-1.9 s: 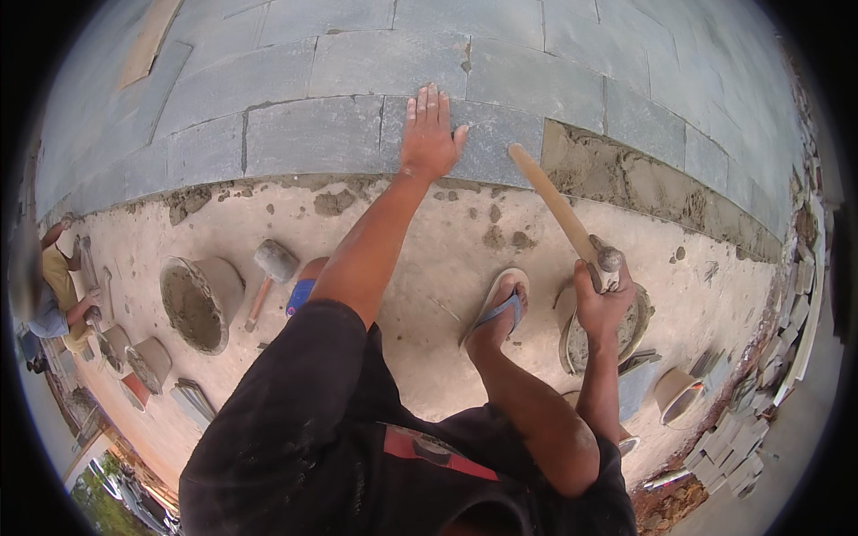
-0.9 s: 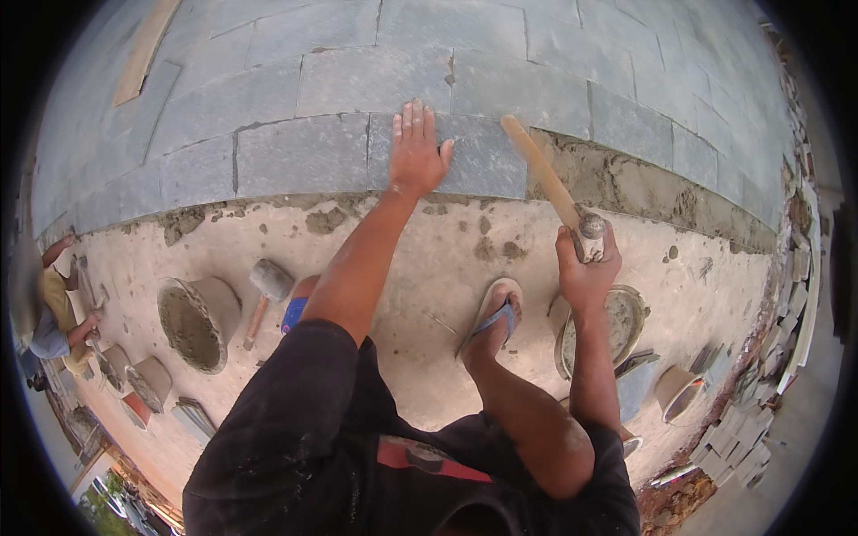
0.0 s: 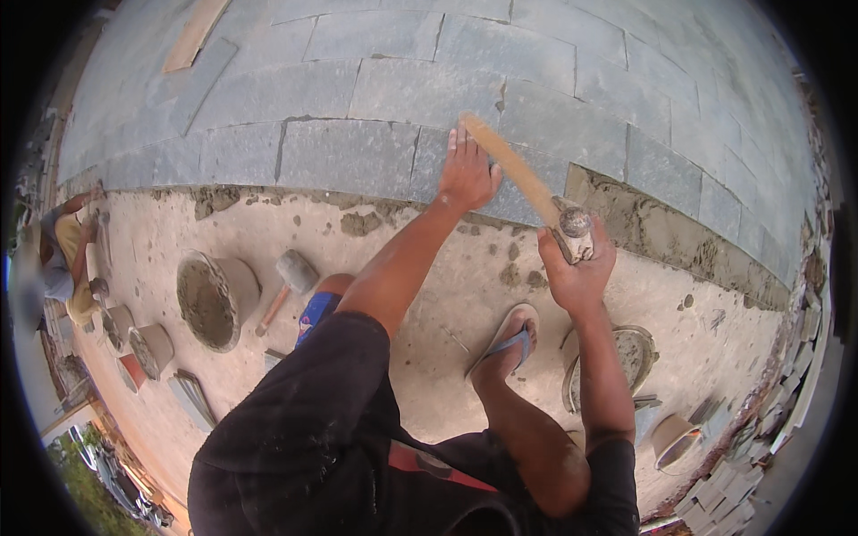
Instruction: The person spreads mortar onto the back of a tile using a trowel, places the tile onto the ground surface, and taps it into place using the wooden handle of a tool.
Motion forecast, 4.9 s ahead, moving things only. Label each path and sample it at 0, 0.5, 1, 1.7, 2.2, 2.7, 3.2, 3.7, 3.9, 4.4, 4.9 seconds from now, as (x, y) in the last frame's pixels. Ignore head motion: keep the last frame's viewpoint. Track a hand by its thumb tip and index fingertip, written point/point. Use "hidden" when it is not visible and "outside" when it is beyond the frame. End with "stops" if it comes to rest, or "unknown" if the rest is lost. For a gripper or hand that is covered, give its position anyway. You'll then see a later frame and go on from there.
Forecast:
hammer with wooden handle and steel head: (528, 182) (477, 167) (478, 170) (575, 225) (603, 245) (595, 259) (579, 246) (567, 210) (560, 206) (560, 209) (551, 207)
right hand: (543, 234)/(558, 215) (494, 205)/(508, 184) (493, 214)/(509, 191) (583, 265)/(595, 253) (601, 290)/(614, 274) (592, 315)/(606, 305) (594, 295)/(607, 278) (587, 254)/(597, 243) (582, 248)/(590, 238) (578, 246)/(586, 237) (571, 248)/(581, 235)

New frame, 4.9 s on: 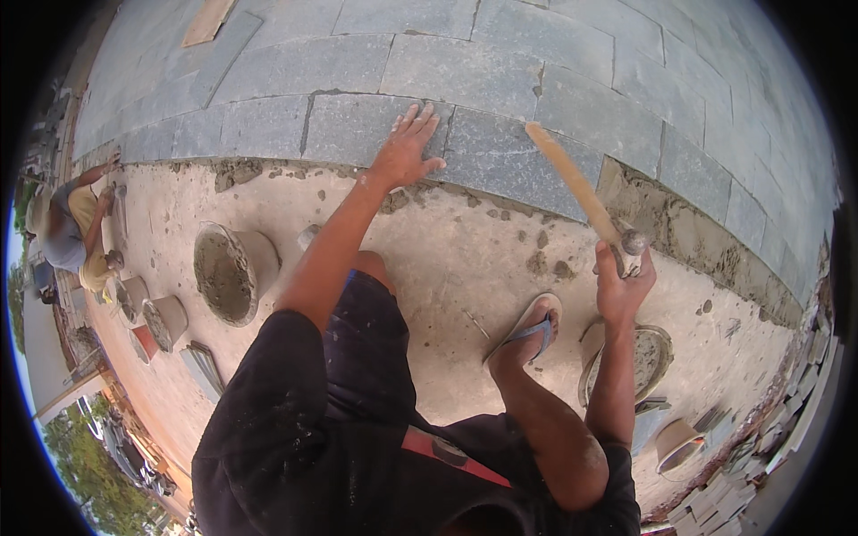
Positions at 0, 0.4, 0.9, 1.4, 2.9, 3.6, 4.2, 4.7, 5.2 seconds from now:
hammer with wooden handle and steel head: (587, 198) (583, 204) (587, 203) (609, 242) (487, 264) (480, 263) (480, 263) (486, 269) (495, 222)
left hand: (441, 163)/(435, 116) (439, 168)/(442, 118) (438, 169)/(449, 128) (455, 181)/(461, 142) (428, 295)/(423, 273) (402, 299)/(396, 277) (397, 260)/(391, 234) (348, 145)/(335, 121) (385, 120)/(366, 92)
right hand: (603, 241)/(613, 230) (595, 245)/(604, 233) (596, 244)/(603, 235) (613, 286)/(624, 274) (531, 271)/(530, 273) (626, 373)/(625, 367) (664, 366)/(672, 360) (524, 286)/(534, 266) (506, 275)/(516, 237)

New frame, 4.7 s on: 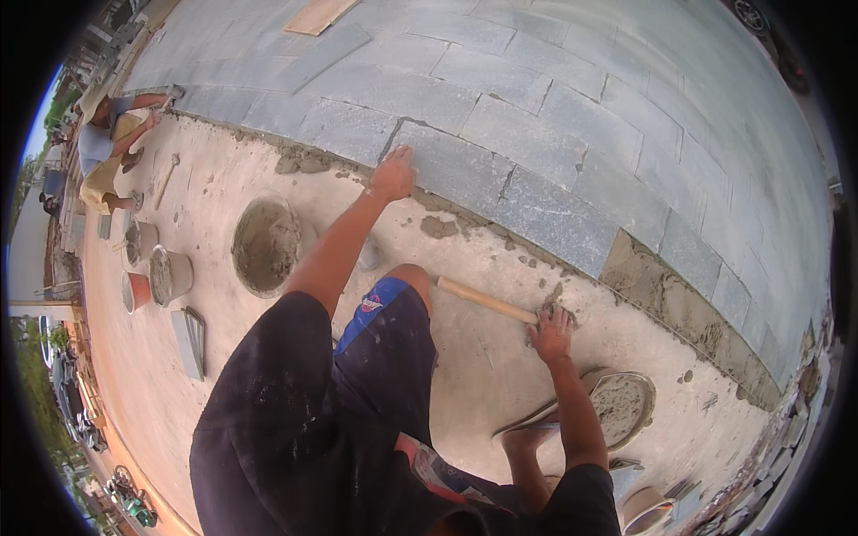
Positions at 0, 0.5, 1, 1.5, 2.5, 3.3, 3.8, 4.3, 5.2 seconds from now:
hammer with wooden handle and steel head: (503, 308) (527, 260) (442, 147) (434, 147) (501, 197) (519, 324) (528, 329) stops
left hand: (416, 172)/(411, 148) (452, 161)/(442, 133) (455, 163)/(445, 138) (451, 161)/(444, 134) (452, 160)/(442, 132) (397, 205)/(387, 181) (421, 281)/(413, 267) (469, 326)/(467, 306) (484, 211)/(476, 198)
right hand: (532, 330)/(544, 314) (527, 308)/(540, 279) (455, 175)/(465, 156) (452, 172)/(458, 155) (507, 238)/(524, 218) (522, 367)/(532, 346) (544, 371)/(552, 353) (661, 419)/(675, 412) (639, 393)/(644, 386)

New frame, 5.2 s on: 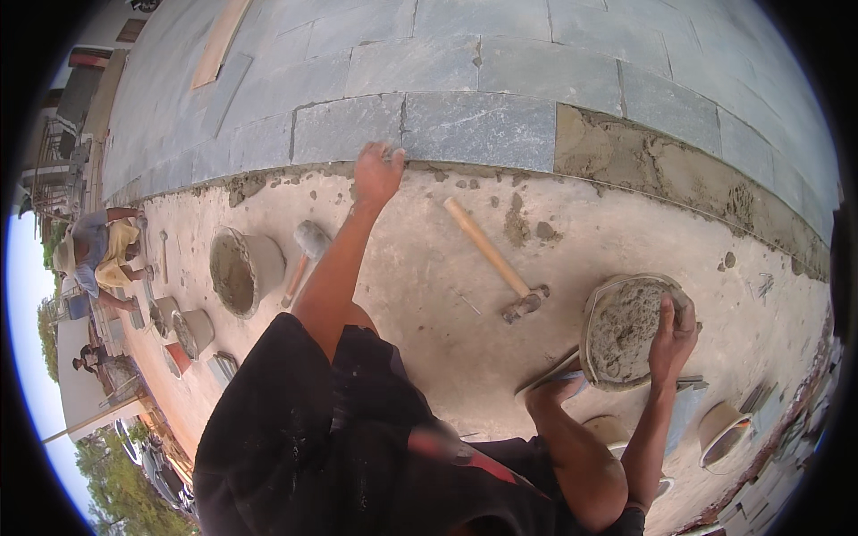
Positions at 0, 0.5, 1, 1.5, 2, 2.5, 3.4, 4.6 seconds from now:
hammer with wooden handle and steel head: (497, 260) (500, 251) (497, 240) (455, 177) (453, 178) (445, 183) (481, 157) (477, 201)
left hand: (400, 154)/(389, 145) (392, 130)/(371, 107) (391, 131)/(367, 110) (393, 132)/(369, 111) (384, 133)/(368, 113) (383, 133)/(369, 113) (414, 132)/(404, 107) (412, 132)/(403, 109)
right hand: (658, 302)/(665, 291) (533, 312)/(521, 285) (518, 316)/(515, 290) (501, 242)/(488, 201) (502, 242)/(489, 196) (500, 244)/(483, 200) (519, 221)/(515, 175) (521, 276)/(510, 238)

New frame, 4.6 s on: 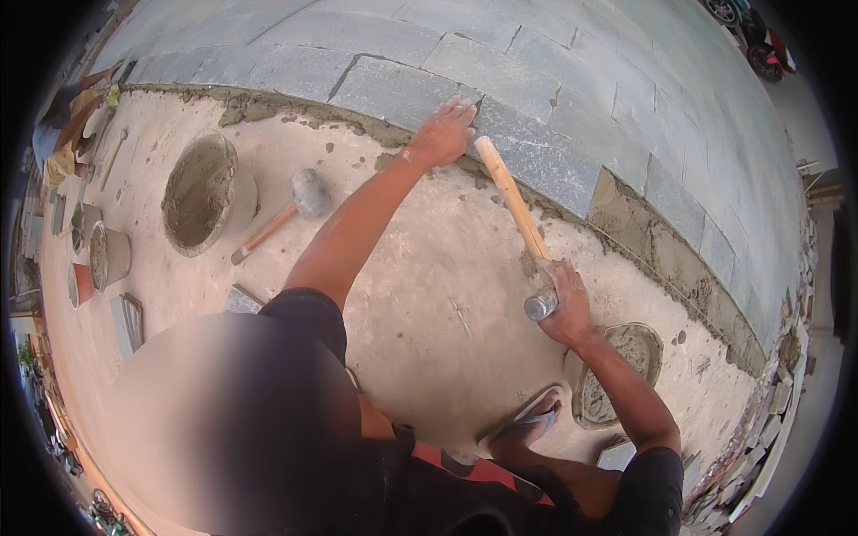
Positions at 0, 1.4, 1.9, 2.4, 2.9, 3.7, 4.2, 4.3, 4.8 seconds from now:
hammer with wooden handle and steel head: (520, 217) (469, 251) (493, 262) (518, 288) (518, 288) (518, 288) (518, 288) (518, 288) (511, 292)
small metal nail: hidden hidden hidden hidden hidden (692, 285) (550, 238) (524, 212) (514, 190)
left hand: (471, 131)/(471, 106) (445, 293)/(451, 285) (453, 214)/(455, 212) (454, 229)/(453, 226) (437, 241)/(435, 227) (543, 251)/(540, 233) (549, 243)/(553, 235) (533, 220)/(534, 213) (520, 199)/(518, 193)
right hand: (536, 301)/(541, 262) (483, 286)/(474, 284) (486, 297)/(484, 297) (691, 307)/(690, 307) (694, 367)/(698, 371) (702, 304)/(701, 310) (565, 255)/(571, 247) (554, 257)/(556, 242) (518, 279)/(511, 273)

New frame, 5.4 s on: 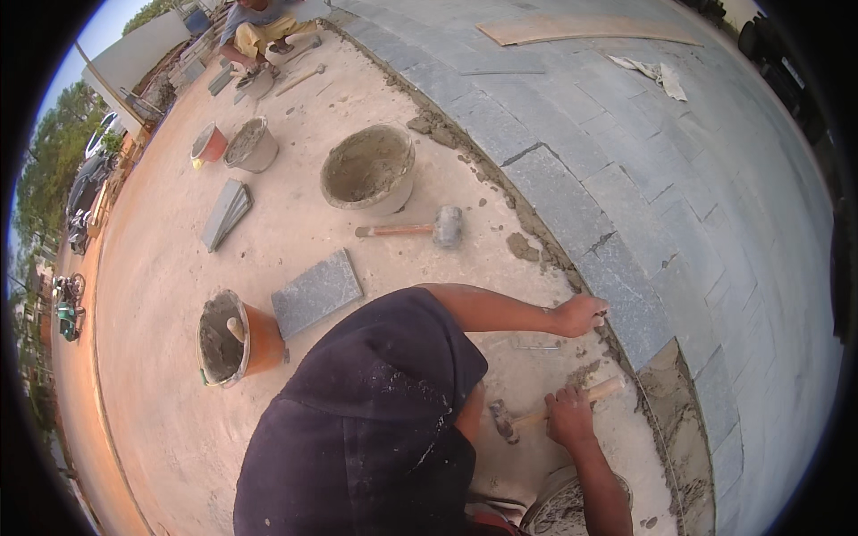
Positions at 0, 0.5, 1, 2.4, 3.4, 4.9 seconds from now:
hammer with wooden handle and steel head: (550, 411) (541, 418) (577, 414) (587, 410) (586, 400) (576, 411)
left hand: (597, 322)/(597, 316) (603, 321)/(600, 317) (604, 314)/(607, 309) (594, 320)/(595, 315) (588, 319)/(591, 310) (561, 260)/(565, 252)
right hand: (550, 416)/(550, 406) (545, 428)/(559, 416) (571, 427)/(588, 415) (582, 424)/(599, 417) (582, 414)/(597, 409) (571, 422)/(587, 413)

